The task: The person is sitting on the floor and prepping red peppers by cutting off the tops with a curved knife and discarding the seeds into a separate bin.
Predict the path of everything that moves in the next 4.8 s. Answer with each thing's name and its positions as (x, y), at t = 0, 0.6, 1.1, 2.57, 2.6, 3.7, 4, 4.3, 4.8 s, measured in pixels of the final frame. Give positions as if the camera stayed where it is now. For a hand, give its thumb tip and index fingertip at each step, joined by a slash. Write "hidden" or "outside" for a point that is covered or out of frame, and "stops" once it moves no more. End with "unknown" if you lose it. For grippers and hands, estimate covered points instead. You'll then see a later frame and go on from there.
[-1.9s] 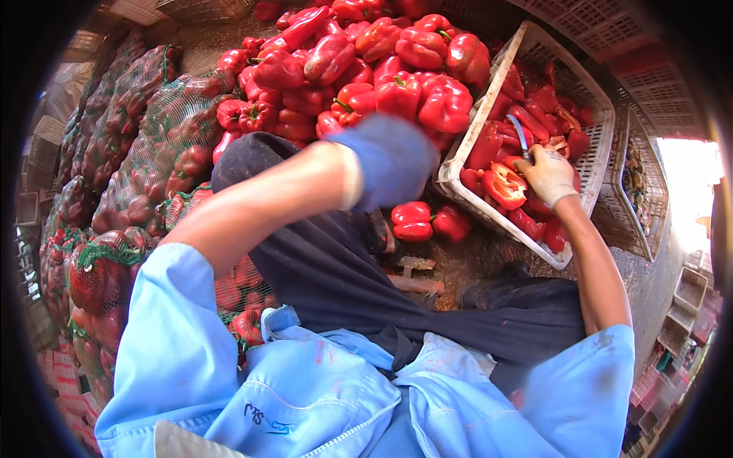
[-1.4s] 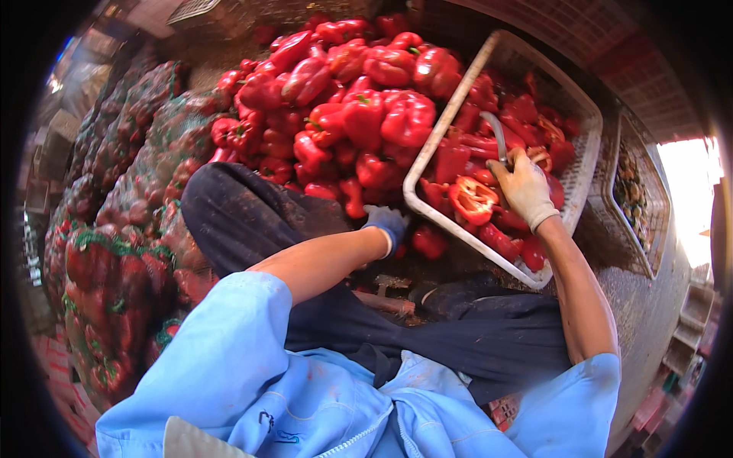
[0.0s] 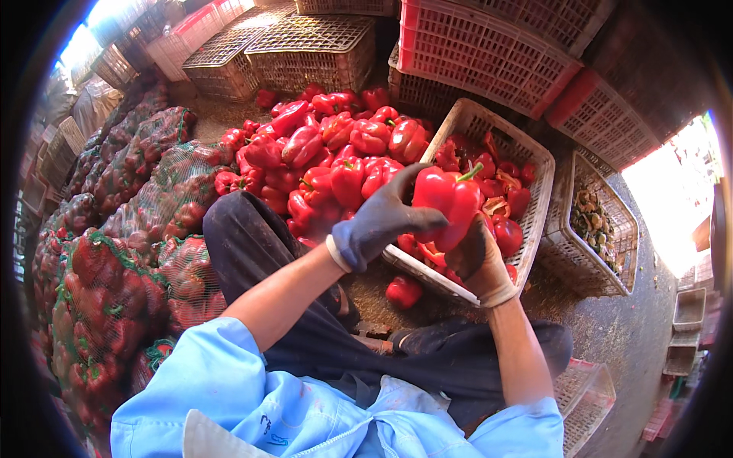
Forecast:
curved knife: hidden hidden (461, 220) (465, 205) (464, 206) (507, 186) (484, 181) (457, 196) (467, 196)
red bell pepper: (447, 206) (431, 230) (414, 210) (429, 232) (430, 233) (385, 178) (418, 198) (436, 224) (439, 224)
left hand: (442, 222)/(436, 170) (426, 220)/(434, 196) (419, 210)/(395, 184) (427, 228)/(421, 207) (428, 229)/(422, 207) (386, 172)/(376, 146) (423, 217)/(410, 169) (441, 241)/(435, 190) (441, 251)/(438, 193)
right hand: (474, 211)/(450, 214) (466, 226)/(446, 229) (459, 238)/(458, 227) (446, 225)/(449, 209) (448, 225)/(450, 210) (493, 200)/(491, 204) (462, 203)/(462, 199) (436, 214)/(438, 217) (445, 219)/(446, 217)

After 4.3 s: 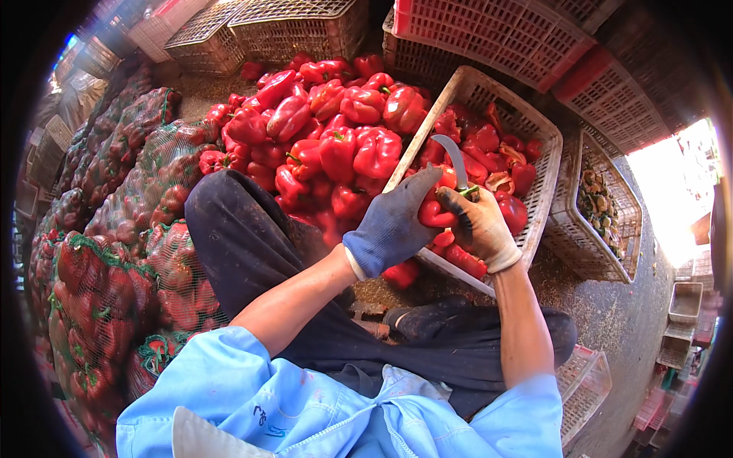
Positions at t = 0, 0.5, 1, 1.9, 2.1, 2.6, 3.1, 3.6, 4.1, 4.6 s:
curved knife: (460, 172) (473, 174) (494, 168) (518, 171) (523, 166) (517, 190) (532, 201) (633, 232) (612, 231) (608, 213)
red bell pepper: (438, 204) (442, 204) (458, 204) (474, 175) (444, 151) hidden hidden hidden hidden hidden
left hand: (443, 221)/(438, 166) (443, 234)/(441, 169) (462, 235)/(467, 181) (464, 173)/(470, 152) (445, 165)/(439, 132) (504, 220)/(500, 203) (473, 176)/(470, 177) (403, 292)/(405, 285) (406, 282)/(412, 274) (395, 303)/(405, 289)
right hand: (438, 192)/(440, 195) (448, 198)/(449, 196) (467, 196)/(476, 196) (506, 215)/(501, 194) (505, 211)/(499, 188) (499, 229)/(494, 212) (505, 223)/(500, 216) (614, 235)/(614, 225) (598, 237)/(592, 227) (596, 224)/(587, 215)

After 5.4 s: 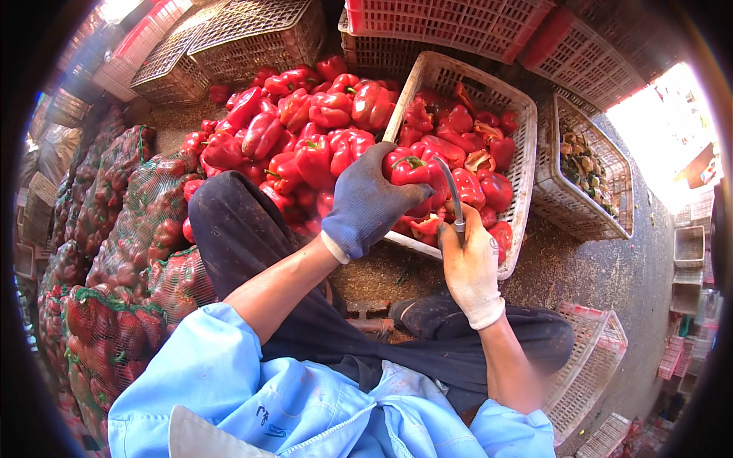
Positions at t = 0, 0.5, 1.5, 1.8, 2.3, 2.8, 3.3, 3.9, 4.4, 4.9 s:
curved knife: (456, 203) (434, 209) (515, 172) (496, 173) (458, 176) (463, 172) (466, 169) (510, 140) (524, 153) (522, 164)
red bell pepper: (418, 181) (411, 146) (453, 214) (412, 169) (434, 188) (444, 200) (448, 195) (434, 186) hidden hidden
left hand: (420, 190)/(393, 149) (411, 136)/(404, 135) (447, 226)/(445, 165) (416, 182)/(402, 126) (440, 210)/(433, 154) (450, 224)/(452, 158) (451, 219)/(440, 181) (434, 198)/(427, 177) (481, 204)/(467, 174) (460, 188)/(457, 170)
right hand: (447, 225)/(454, 206) (430, 226)/(438, 213) (498, 181)/(497, 184) (485, 211)/(499, 198) (433, 206)/(441, 181) (446, 203)/(442, 206) (435, 202)/(445, 199) (495, 160)/(482, 175) (506, 164)/(505, 178) (514, 188)/(508, 194)

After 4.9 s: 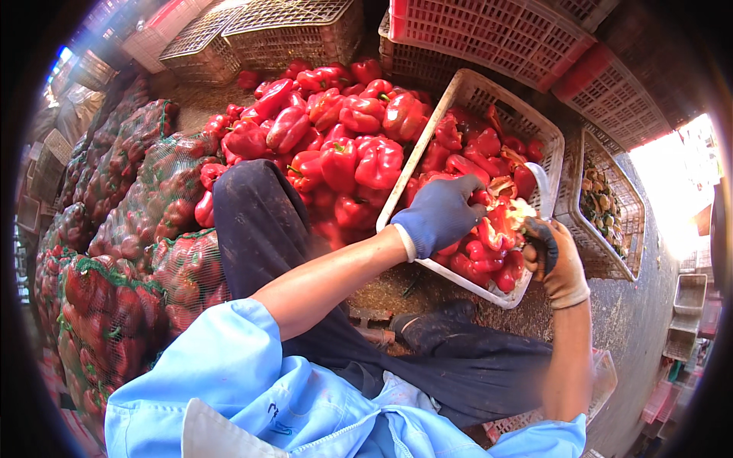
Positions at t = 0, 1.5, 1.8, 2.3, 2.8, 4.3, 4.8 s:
curved knife: (545, 197) (592, 195) (528, 169) (494, 186) (467, 208) (556, 174) (498, 169)
red bell pepper: (405, 117) (419, 101) (465, 145) (477, 163) (453, 158) (448, 187) (472, 181)
left hand: (482, 213)/(482, 195) (432, 106)/(419, 83) (467, 147)/(455, 109) (463, 184)/(458, 125) (453, 149)/(427, 116) (448, 186)/(462, 173) (460, 209)/(464, 164)
right hand: (534, 220)/(527, 225) (577, 203)/(568, 202) (504, 193)/(504, 173) (477, 215)/(479, 187) (461, 234)/(462, 213) (544, 181)/(545, 175) (478, 173)/(479, 188)

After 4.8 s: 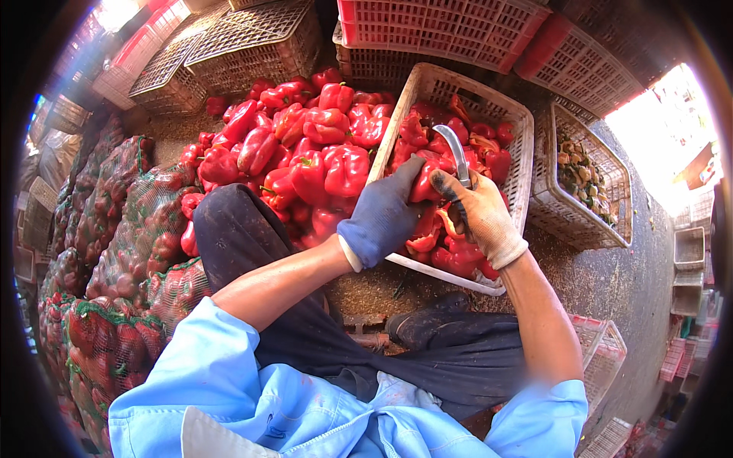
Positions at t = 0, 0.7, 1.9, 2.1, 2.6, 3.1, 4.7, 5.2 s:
curved knife: (460, 160) (478, 156) (500, 154) (525, 149) (526, 154) (620, 154) (485, 161) (477, 164)
red bell pepper: (432, 177) (431, 195) (421, 147) hidden hidden hidden hidden hidden
red bell pepper: (346, 169) (346, 169) (346, 169) (346, 169) (346, 169) (357, 169) (420, 186) (420, 184)
left hand: (429, 206)/(427, 161) (433, 211)/(439, 177) (428, 158)/(418, 129) (455, 146)/(439, 111) (460, 183)/(459, 179) (359, 179)/(373, 139) (418, 188)/(420, 148) (416, 205)/(408, 142)
right hand: (439, 168)/(445, 183) (449, 185)/(455, 198) (473, 180)/(471, 169) (498, 171)/(495, 163) (503, 173)/(497, 169) (597, 157)/(596, 152) (447, 186)/(455, 190) (440, 200)/(442, 177)

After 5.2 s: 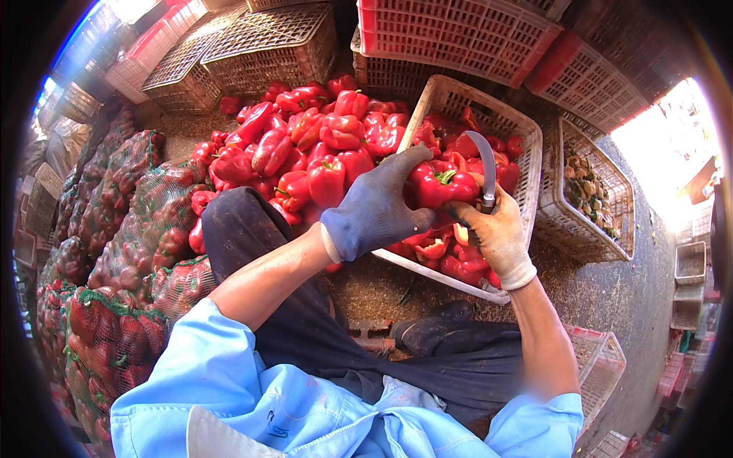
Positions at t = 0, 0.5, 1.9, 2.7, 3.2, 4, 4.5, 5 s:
curved knife: (489, 174) (476, 183) (508, 157) (515, 131) (447, 151) (471, 152) (497, 130) (545, 132)
red bell pepper: (442, 189) (432, 165) (442, 178) (356, 154) (399, 177) (420, 192) (420, 186) hidden
left hand: (431, 212)/(425, 150) (426, 172)/(403, 137) (441, 172)/(441, 164) (369, 143)/(387, 136) (414, 199)/(413, 154) (418, 220)/(438, 171) (423, 209)/(430, 169) (406, 218)/(400, 196)
right hand: (453, 207)/(455, 186) (463, 201)/(466, 170) (473, 184)/(475, 176) (491, 155)/(499, 146) (435, 153)/(429, 170) (444, 174)/(439, 175) (498, 156)/(479, 166) (539, 139)/(515, 160)

